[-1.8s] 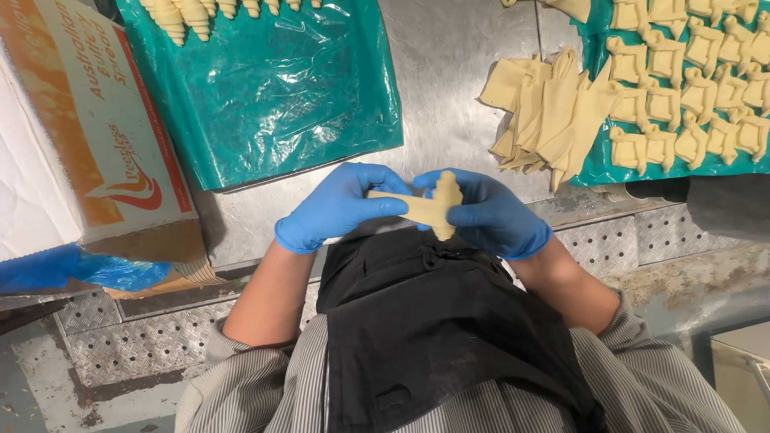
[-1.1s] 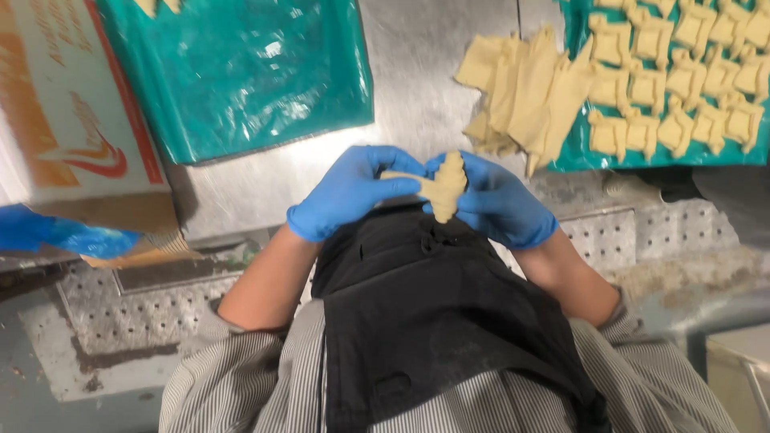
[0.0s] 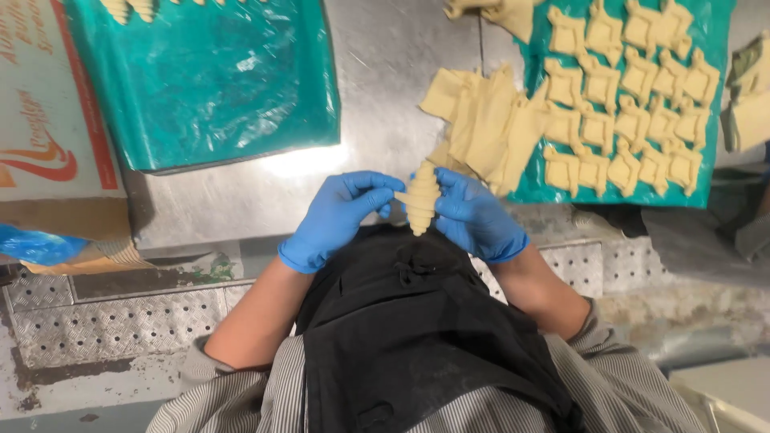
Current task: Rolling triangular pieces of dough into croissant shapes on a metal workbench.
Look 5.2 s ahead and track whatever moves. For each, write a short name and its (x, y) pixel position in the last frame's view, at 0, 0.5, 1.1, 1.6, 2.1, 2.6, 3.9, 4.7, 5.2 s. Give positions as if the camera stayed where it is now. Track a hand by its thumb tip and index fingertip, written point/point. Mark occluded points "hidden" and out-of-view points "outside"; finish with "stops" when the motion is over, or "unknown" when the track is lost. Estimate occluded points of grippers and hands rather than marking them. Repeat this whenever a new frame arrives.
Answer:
croissant dough triangle: (421, 197) (173, 28) outside hidden hidden hidden hidden hidden hidden
croissant dough triangle: hidden hidden hidden hidden hidden hidden (401, 150) (345, 81) (318, 108)
square dough scrap: (445, 94) (445, 94) (445, 94) (445, 94) (411, 63) (404, 71) (420, 1) stops
left hand: (387, 195)/(396, 188) (180, 95)/(177, 85) outside outside (411, 59)/(398, 33) (403, 58)/(398, 69) (395, 136)/(407, 140) (332, 93)/(353, 86) (264, 113)/(248, 84)
right hand: (436, 203)/(412, 174) (183, 33)/(181, 19) outside (278, 65)/(278, 51) (429, 148)/(431, 138) (491, 113)/(500, 90) (451, 74)/(459, 51) (385, 48)/(350, 81) (312, 103)/(303, 103)

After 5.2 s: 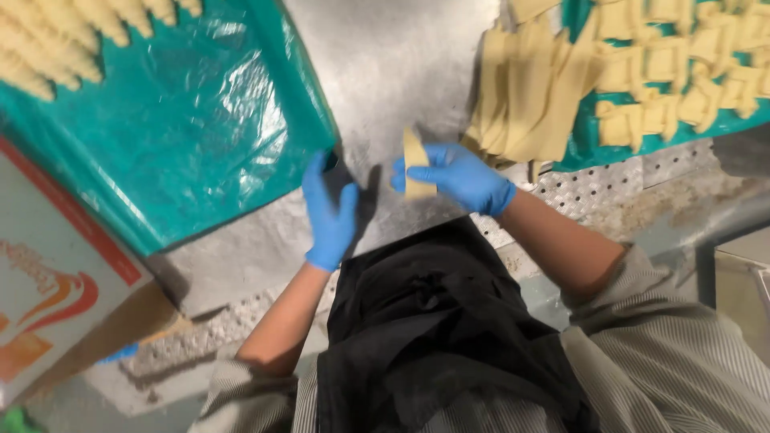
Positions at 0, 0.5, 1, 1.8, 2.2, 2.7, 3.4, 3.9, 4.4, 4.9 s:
croissant dough triangle: (417, 166) (397, 112) (400, 113) (413, 123) (413, 113) (412, 124) (407, 125) (411, 98) (407, 139) (471, 219)
left hand: (362, 185)/(332, 153) (435, 221)/(434, 175) (428, 205)/(425, 165) (413, 181)/(411, 165) (425, 191)/(421, 158) (403, 202)/(417, 174) (405, 183)/(392, 153) (394, 195)/(380, 165) (392, 154)/(375, 129) (433, 230)/(432, 217)
right hand: (413, 165)/(396, 161) (376, 46)/(372, 49) unknown

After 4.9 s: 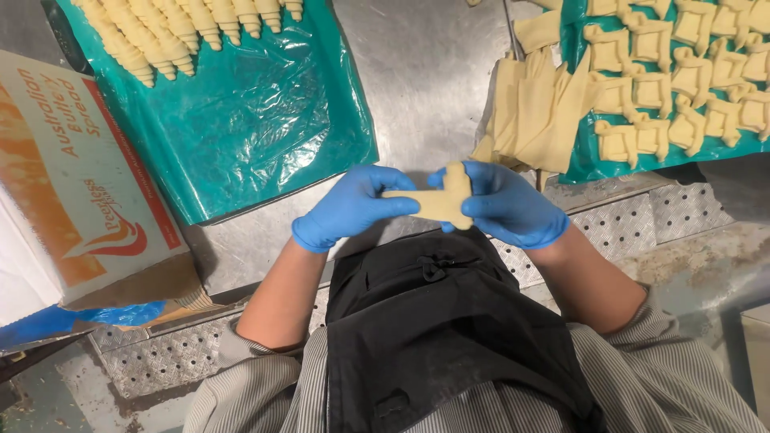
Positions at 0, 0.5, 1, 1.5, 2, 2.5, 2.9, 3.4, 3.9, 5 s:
croissant dough triangle: (448, 198) (515, 201) (547, 198) (560, 195) (559, 180) (508, 167) (333, 138) (216, 58) (208, 52) (208, 52)
left hand: (414, 208)/(415, 200) (485, 205)/(485, 198) (525, 200)/(524, 190) (530, 194)/(531, 181) (527, 184)/(526, 172) (489, 173)/(494, 160) (295, 140)/(288, 123) (178, 55)/(145, 32) (188, 60)/(149, 38) (503, 150)/(488, 110)
right hand: (467, 207)/(440, 175) (552, 214)/(516, 178) (599, 215)/(557, 178) (609, 210)/(566, 175) (602, 197)/(557, 164) (550, 176)/(513, 151) (337, 144)/(320, 124) (200, 63)/(207, 47) (196, 82)/(191, 42) (563, 155)/(581, 140)

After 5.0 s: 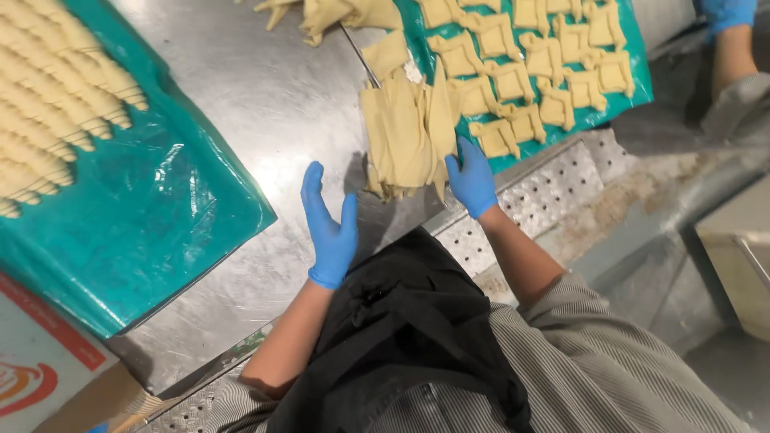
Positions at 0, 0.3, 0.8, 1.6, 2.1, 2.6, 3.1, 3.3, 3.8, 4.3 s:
croissant dough triangle: (443, 126) (456, 131) (452, 129) (329, 211) (299, 204) (307, 179) (291, 161) (295, 170) (305, 177) (299, 166)
left hand: (349, 195)/(315, 165) (346, 206)/(315, 179) (347, 206)/(323, 177) (318, 212)/(344, 195) (280, 243)/(279, 228) (359, 251)/(350, 213) (347, 243)/(346, 211) (342, 242)/(335, 209) (328, 227)/(325, 219) (332, 225)/(320, 201)
right hand: (447, 157)/(459, 137) (462, 148)/(468, 144) (460, 170)/(469, 172) (340, 153)/(324, 173) (291, 207)/(288, 199) (276, 149)/(278, 151) (230, 92)/(240, 95) (238, 111)/(243, 93) (343, 218)/(333, 209) (341, 226)/(323, 196)

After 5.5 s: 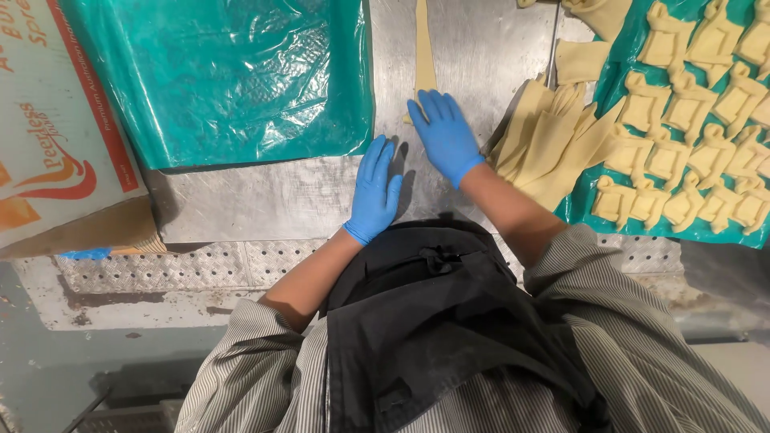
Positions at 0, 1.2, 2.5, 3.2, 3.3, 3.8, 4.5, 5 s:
croissant dough triangle: (425, 82) (480, 211) (509, 220) (499, 210) (487, 204) (404, 162) outside outside
left hand: (399, 177)/(390, 145) (431, 206)/(434, 199) (458, 217)/(466, 201) (456, 213)/(462, 199) (448, 210)/(453, 195) (368, 168)/(378, 158) outside outside
right hand: (431, 132)/(413, 105) (498, 229)/(461, 183) (525, 244)/(494, 193) (515, 229)/(482, 185) (508, 222)/(474, 176) (420, 168)/(393, 145) outside outside

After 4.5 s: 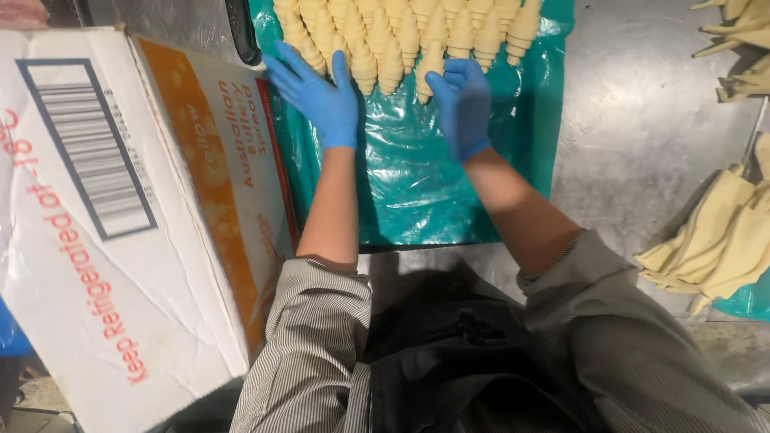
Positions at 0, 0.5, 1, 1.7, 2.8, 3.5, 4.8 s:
croissant dough triangle: (430, 70) (388, 25) hidden hidden hidden hidden hidden
croissant dough triangle: hidden hidden hidden hidden (671, 265) (669, 269) (591, 177)
square dough scrap: (763, 154) (763, 154) (763, 154) (701, 137) outside hidden hidden
left hand: (347, 52)/(285, 38) (335, 54)/(285, 43) (347, 114)/(298, 109) (689, 128)/(659, 118) (624, 284)/(626, 267) (562, 299)/(557, 272) (560, 299)/(591, 260)
right hand: (430, 78)/(442, 66) (373, 89)/(381, 41) (516, 168)/(536, 124) (758, 322)/outside (762, 239)/(740, 220) (668, 264)/(658, 255) (619, 59)/(634, 60)

